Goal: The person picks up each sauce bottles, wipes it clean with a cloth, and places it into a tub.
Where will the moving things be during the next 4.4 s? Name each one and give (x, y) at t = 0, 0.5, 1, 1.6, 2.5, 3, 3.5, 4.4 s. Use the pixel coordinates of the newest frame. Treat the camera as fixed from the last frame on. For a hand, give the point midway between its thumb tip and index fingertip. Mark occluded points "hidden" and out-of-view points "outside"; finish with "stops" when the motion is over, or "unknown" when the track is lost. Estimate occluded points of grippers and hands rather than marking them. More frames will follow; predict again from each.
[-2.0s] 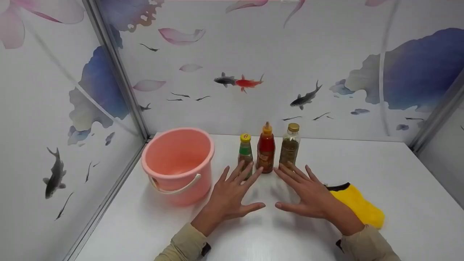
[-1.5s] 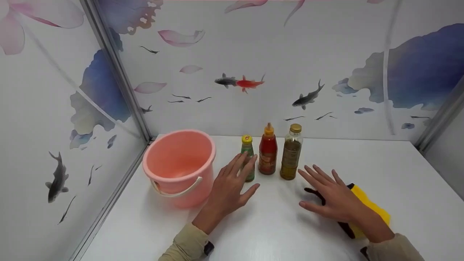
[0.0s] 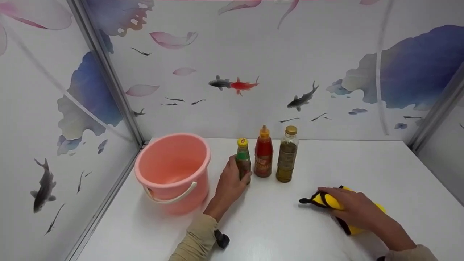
green-labeled sauce bottle with yellow cap: (244, 162) (249, 161) (257, 163) (268, 177) (272, 178) (267, 171) (276, 179) (276, 177)
yellow and black cloth: (342, 207) (321, 199) (304, 179) (294, 173) (288, 177) (285, 178) (292, 175) (293, 175)
left hand: (248, 164) (254, 162) (263, 164) (275, 176) (277, 175) (272, 170) (280, 176) (277, 176)
right hand: (326, 201) (312, 188) (299, 165) (292, 160) (284, 169) (282, 170) (288, 167) (288, 166)

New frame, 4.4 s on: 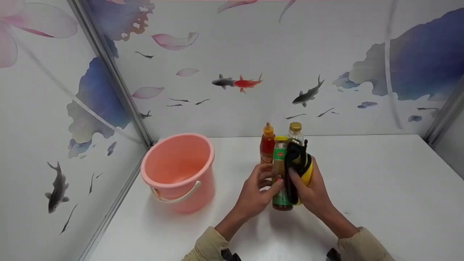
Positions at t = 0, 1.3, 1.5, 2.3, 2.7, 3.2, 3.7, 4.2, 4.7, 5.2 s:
green-labeled sauce bottle with yellow cap: (281, 175) (284, 179) (284, 179) (273, 168) (275, 171) (279, 178) (282, 181) (278, 174) (274, 171) (279, 176)

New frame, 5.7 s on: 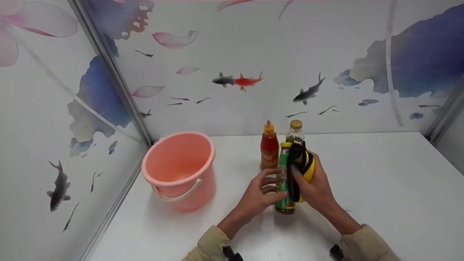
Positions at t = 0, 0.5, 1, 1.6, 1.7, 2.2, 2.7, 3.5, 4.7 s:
green-labeled sauce bottle with yellow cap: (283, 179) (282, 177) (272, 166) (277, 170) (278, 172) (282, 176) (281, 175) (274, 166) (283, 179)
yellow and black cloth: (299, 170) (298, 172) (291, 177) (294, 175) (295, 175) (299, 172) (297, 173) (293, 176) (299, 172)
left hand: (287, 181) (285, 177) (276, 168) (279, 172) (281, 173) (285, 178) (283, 177) (278, 170) (287, 181)
right hand: (297, 160) (295, 161) (288, 166) (290, 165) (291, 164) (295, 161) (293, 163) (289, 166) (295, 162)

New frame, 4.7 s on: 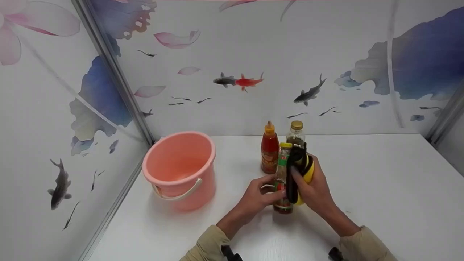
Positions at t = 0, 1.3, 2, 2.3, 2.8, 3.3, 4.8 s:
green-labeled sauce bottle with yellow cap: (283, 179) (276, 169) (282, 174) (283, 172) (278, 170) stops
left hand: (287, 182) (279, 173) (286, 180) (286, 177) (282, 174) (279, 173) (282, 176)

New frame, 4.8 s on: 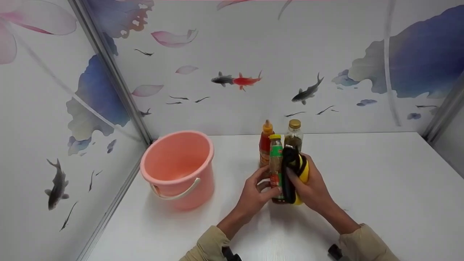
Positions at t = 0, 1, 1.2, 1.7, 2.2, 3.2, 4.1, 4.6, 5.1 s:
green-labeled sauce bottle with yellow cap: (276, 170) (276, 171) (279, 174) (280, 175) (276, 170) (276, 171) (281, 178) (278, 174) (274, 168)
left hand: (281, 175) (280, 177) (281, 179) (283, 179) (278, 174) (279, 177) (284, 183) (281, 178) (276, 173)

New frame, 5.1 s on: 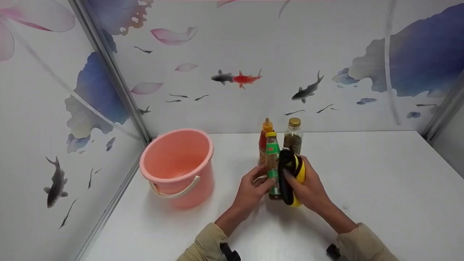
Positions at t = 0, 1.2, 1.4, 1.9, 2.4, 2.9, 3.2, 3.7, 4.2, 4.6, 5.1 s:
green-labeled sauce bottle with yellow cap: (273, 167) (279, 174) (278, 171) (273, 167) (276, 169) (280, 173) (278, 172) (276, 168) (275, 168) (278, 173) (279, 175)

